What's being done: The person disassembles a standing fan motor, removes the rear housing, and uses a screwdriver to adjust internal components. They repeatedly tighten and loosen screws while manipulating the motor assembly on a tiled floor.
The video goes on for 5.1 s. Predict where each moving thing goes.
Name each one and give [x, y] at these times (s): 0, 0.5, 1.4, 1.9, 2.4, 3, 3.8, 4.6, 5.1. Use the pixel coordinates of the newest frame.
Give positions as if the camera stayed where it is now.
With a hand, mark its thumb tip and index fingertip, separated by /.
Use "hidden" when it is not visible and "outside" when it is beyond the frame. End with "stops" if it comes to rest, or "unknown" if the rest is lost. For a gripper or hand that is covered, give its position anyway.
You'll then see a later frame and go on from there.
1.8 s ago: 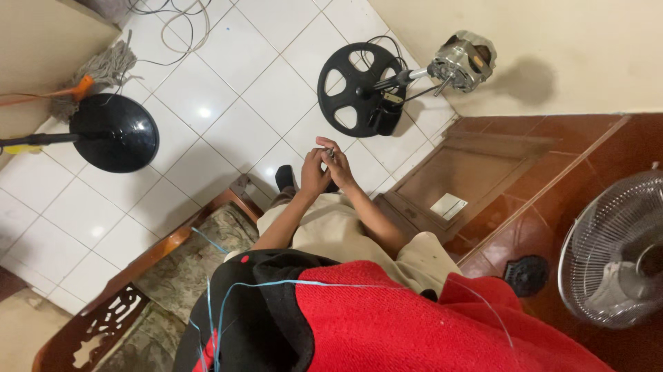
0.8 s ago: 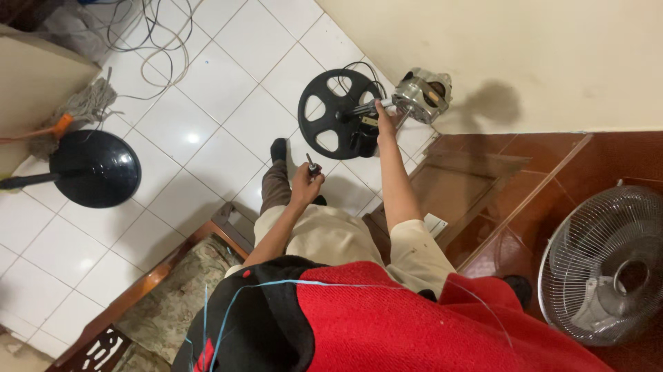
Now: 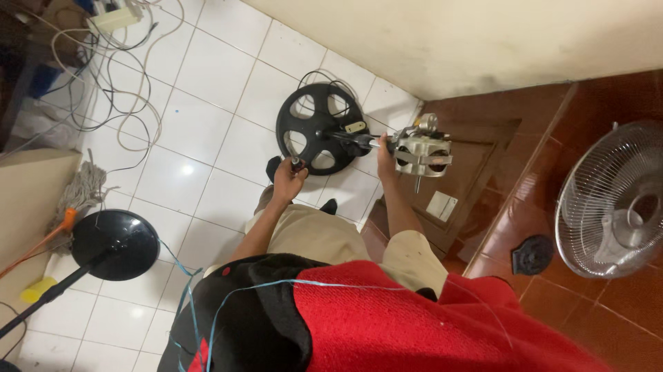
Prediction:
standing fan with bare metal motor and black spoked base: [363, 139] [355, 142] [358, 118] [348, 111] [351, 105] [355, 80] [368, 98] [376, 73] [373, 65]
large red and black screwdriver: [297, 163] [313, 161] [325, 147] [323, 125] [331, 106] [346, 120] [375, 150] [370, 104] [364, 111]
left hand: [304, 170]/[302, 164] [321, 167]/[317, 162] [333, 152]/[323, 152] [329, 133]/[323, 128] [335, 118]/[329, 113] [353, 126]/[348, 121] [363, 94]/[362, 68] [374, 71]/[378, 55] [372, 62]/[379, 49]
right hand: [384, 131]/[377, 136] [360, 122]/[362, 122] [365, 84]/[378, 85] [363, 89]/[360, 92] [360, 94]/[367, 92] [356, 123]/[336, 125] [387, 150]/[369, 158] [378, 116]/[360, 128] [372, 115]/[352, 124]

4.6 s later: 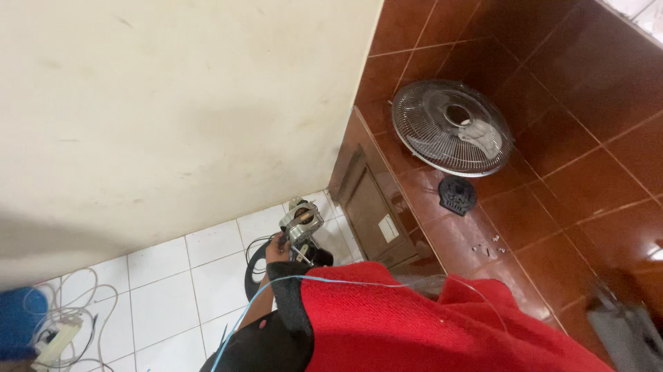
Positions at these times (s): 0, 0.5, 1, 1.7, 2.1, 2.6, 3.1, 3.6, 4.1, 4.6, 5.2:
large red and black screwdriver: [308, 259] [308, 269] [306, 273] [307, 275] [307, 274] [312, 273] [312, 272] [312, 271] stops
right hand: [320, 262]/[317, 281] [315, 266]/[309, 285] [310, 267]/[304, 285] [313, 268]/[308, 286] [312, 269]/[307, 287] [318, 273]/[314, 291] [313, 274]/[316, 289] [319, 270]/[317, 285] [323, 270]/[318, 277] [318, 272]/[321, 274] [315, 275]/[321, 274]

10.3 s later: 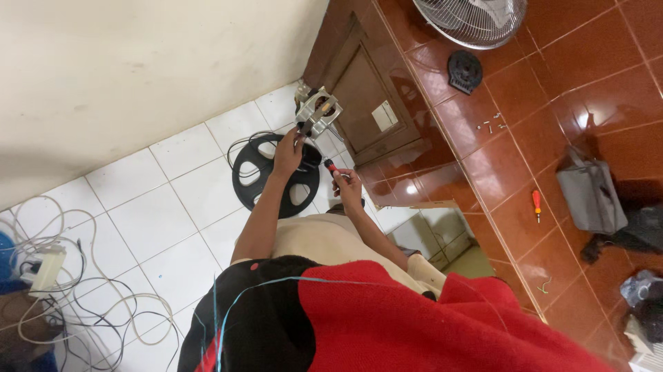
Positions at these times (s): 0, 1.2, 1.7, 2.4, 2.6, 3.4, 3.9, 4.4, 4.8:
standing fan with bare metal motor and black spoked base: [295, 142] [294, 144] [296, 143] [296, 140] [297, 140] [300, 138] [298, 138] [303, 132] [306, 131]
large red and black screwdriver: [331, 167] [334, 167] [335, 167] [335, 167] [335, 166] [334, 165] [326, 160] [321, 149] [326, 156]
left hand: [301, 139]/[297, 128] [305, 139]/[301, 129] [308, 139]/[301, 127] [307, 137]/[301, 126] [307, 137]/[301, 126] [309, 134]/[302, 125] [308, 128]/[301, 119] stops
right hand: [335, 173]/[337, 173] [335, 174]/[341, 170] [337, 174]/[343, 171] [338, 172]/[342, 170] [338, 172]/[342, 169] [335, 168]/[336, 165] [325, 151]/[322, 157] [323, 150]/[319, 152] [331, 146]/[320, 151]

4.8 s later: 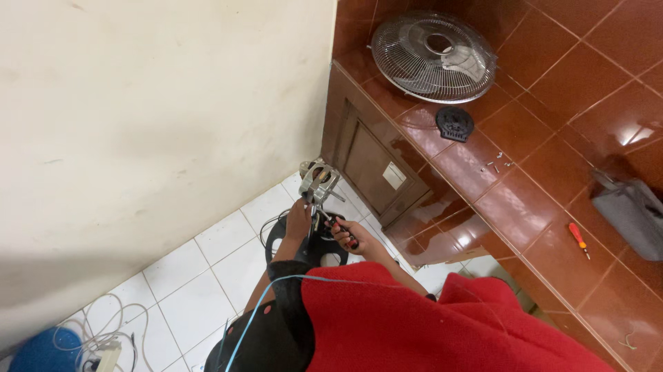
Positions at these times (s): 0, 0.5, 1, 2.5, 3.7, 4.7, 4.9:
left hand: [312, 202]/[306, 197] [308, 204]/[305, 198] [307, 206]/[302, 199] [298, 198]/[304, 195] stops
right hand: [338, 216]/[328, 222] [331, 221]/[329, 229] [325, 230]/[331, 223] [331, 236]/[334, 230] [327, 227]/[332, 232] stops

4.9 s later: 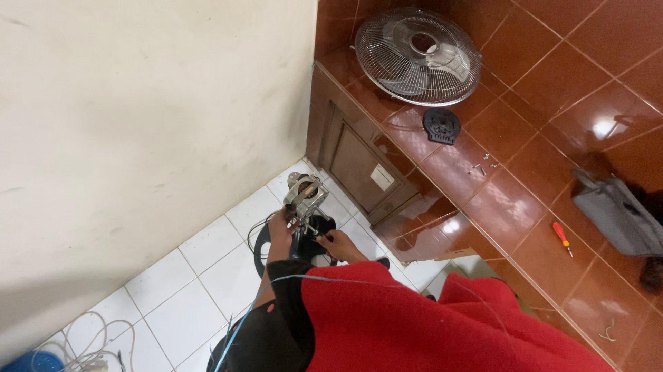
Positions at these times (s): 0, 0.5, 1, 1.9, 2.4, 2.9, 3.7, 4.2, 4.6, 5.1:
large red and black screwdriver: [321, 237] [321, 238] [319, 237] [319, 237] [319, 239] [320, 238] [321, 238] [322, 239] [321, 237] [320, 257]
right hand: [319, 238]/[324, 243] [318, 238]/[324, 244] [318, 239]/[324, 244] [316, 238]/[323, 244] [316, 239]/[322, 244] [316, 240]/[321, 246] [317, 240]/[323, 245] [317, 239]/[323, 246] [318, 242]/[324, 246] [305, 230]/[301, 233]

